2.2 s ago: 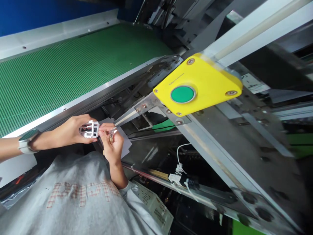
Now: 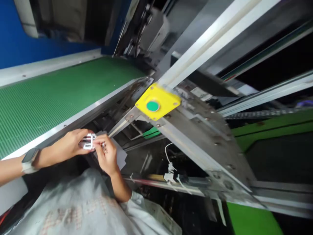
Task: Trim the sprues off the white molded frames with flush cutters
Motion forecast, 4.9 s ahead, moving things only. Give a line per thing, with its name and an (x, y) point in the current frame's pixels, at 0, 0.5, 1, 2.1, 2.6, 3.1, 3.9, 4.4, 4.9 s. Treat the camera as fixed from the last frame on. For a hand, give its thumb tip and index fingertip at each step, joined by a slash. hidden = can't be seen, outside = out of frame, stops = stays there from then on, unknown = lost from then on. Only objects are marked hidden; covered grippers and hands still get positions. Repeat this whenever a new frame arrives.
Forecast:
stack of white molded plastic frames: (88, 141) (87, 145) (88, 146) (87, 144) (86, 145) (86, 143) (87, 146) stops
flush cutters with cream handles: (104, 146) (103, 151) (108, 152) (120, 234) (122, 215) (124, 201) (103, 165) (106, 155) (107, 155)
left hand: (93, 149)/(92, 139) (92, 153)/(92, 142) (94, 157)/(91, 141) (93, 155)/(90, 141) (92, 155)/(89, 139) (93, 153)/(89, 139) (94, 158)/(94, 142) (95, 162)/(95, 144) (95, 161)/(95, 144)
right hand: (95, 143)/(92, 146) (96, 147)/(93, 149) (98, 148)/(97, 146) (136, 226)/(133, 225) unknown

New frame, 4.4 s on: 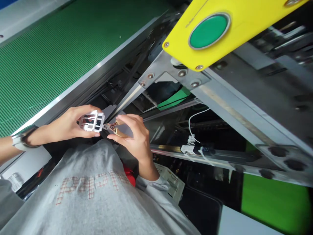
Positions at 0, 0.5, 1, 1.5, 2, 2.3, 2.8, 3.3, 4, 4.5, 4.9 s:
stack of white molded plastic frames: (92, 121) (92, 120) (92, 121) (92, 119) (92, 118) (92, 119) (92, 122) (95, 141) (94, 123) stops
left hand: (101, 135)/(101, 117) (101, 134)/(100, 116) (101, 135)/(101, 117) (101, 133)/(101, 116) (101, 133)/(101, 115) (100, 134)/(101, 116) (101, 136)/(100, 118) (95, 143)/(106, 135) (101, 139)/(102, 115) (101, 139)/(104, 115) (100, 139)/(106, 109)
right hand: (107, 135)/(114, 116) (109, 132)/(115, 124) (111, 131)/(117, 126) (111, 131)/(117, 126) (112, 130)/(117, 125) (112, 129)/(117, 125) (114, 130)/(120, 127) (111, 131)/(118, 127) (109, 134)/(116, 126) (106, 134)/(112, 128) (107, 132)/(113, 126)

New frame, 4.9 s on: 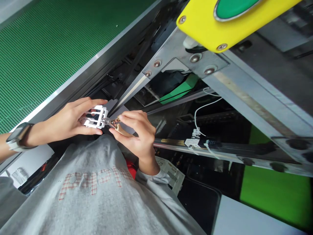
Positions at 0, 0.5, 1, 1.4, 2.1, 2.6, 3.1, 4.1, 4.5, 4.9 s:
stack of white molded plastic frames: (96, 117) (96, 120) (96, 119) (96, 119) (96, 119) (96, 119) (94, 117) (92, 112) (91, 110) (92, 107)
flush cutters with cream handles: (116, 125) (115, 126) (117, 126) (117, 126) (117, 126) (117, 126) (124, 124) (116, 124) stops
left hand: (103, 135)/(108, 102) (102, 140)/(110, 105) (102, 137)/(110, 106) (102, 135)/(110, 105) (102, 136)/(109, 105) (103, 137)/(111, 106) (102, 137)/(104, 110) (99, 122)/(101, 99) (100, 125)/(96, 94) (97, 117)/(94, 91)

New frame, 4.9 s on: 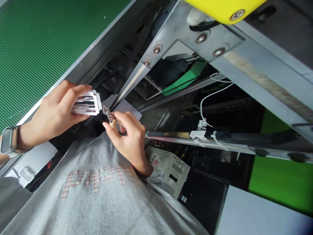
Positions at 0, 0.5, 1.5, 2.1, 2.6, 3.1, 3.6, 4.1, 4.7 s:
stack of white molded plastic frames: (87, 103) (86, 104) (86, 104) (85, 102) (85, 101) (85, 101) (85, 101) (86, 103) (93, 124)
flush cutters with cream handles: (112, 119) (109, 118) (114, 118) (107, 122) (106, 121) (106, 121) (106, 120) (109, 119) (127, 110)
left hand: (94, 114)/(88, 86) (92, 113)/(86, 86) (92, 113)/(85, 86) (90, 109)/(84, 84) (90, 110)/(85, 83) (92, 113)/(84, 85) (91, 112)/(85, 84) (93, 113)/(89, 88) (97, 137)/(102, 112)
right hand: (105, 122)/(109, 118) (101, 121)/(106, 117) (103, 123)/(108, 119) (98, 126)/(103, 121) (97, 124)/(103, 121) (97, 125)/(103, 121) (98, 124)/(103, 126) (100, 125)/(106, 122) (114, 117)/(112, 116)

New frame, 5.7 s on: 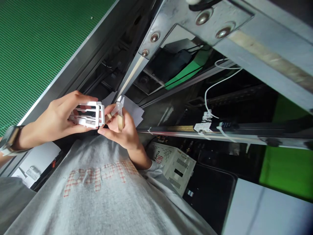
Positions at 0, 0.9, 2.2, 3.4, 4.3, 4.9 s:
stack of white molded plastic frames: (89, 115) (90, 116) (74, 154) (27, 184) stops
flush cutters with cream handles: (119, 112) (116, 113) (72, 141) (88, 143) stops
left hand: (97, 129)/(96, 103) (98, 130)/(96, 106) (82, 155)/(79, 147) (40, 173)/(39, 182) (42, 174)/(39, 181) (41, 174)/(39, 179)
right hand: (95, 133)/(104, 114) (95, 131)/(99, 103) (71, 158)/(71, 148) (85, 152)/(87, 147) stops

